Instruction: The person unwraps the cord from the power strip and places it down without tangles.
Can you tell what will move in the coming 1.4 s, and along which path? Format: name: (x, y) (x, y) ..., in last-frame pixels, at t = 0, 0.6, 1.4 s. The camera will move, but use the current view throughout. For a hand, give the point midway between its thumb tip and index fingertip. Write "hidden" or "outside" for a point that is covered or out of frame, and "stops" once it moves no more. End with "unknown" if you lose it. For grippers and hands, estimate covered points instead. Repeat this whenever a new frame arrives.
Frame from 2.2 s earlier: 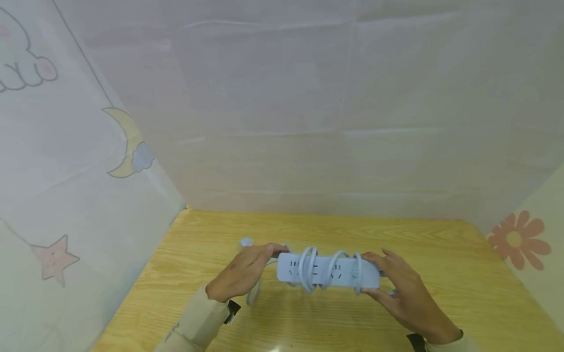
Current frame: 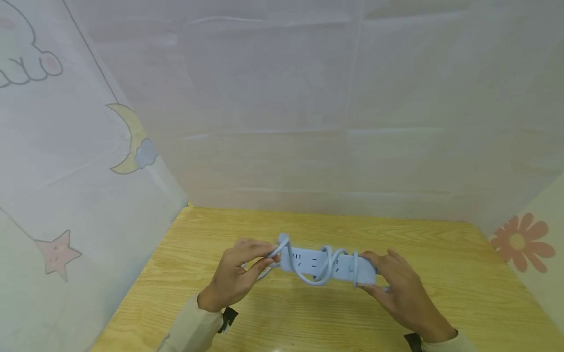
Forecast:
white power strip with cord: (327, 265) (325, 285) (327, 277)
left hand: (283, 258) (273, 235) (284, 249)
right hand: (368, 272) (365, 283) (371, 278)

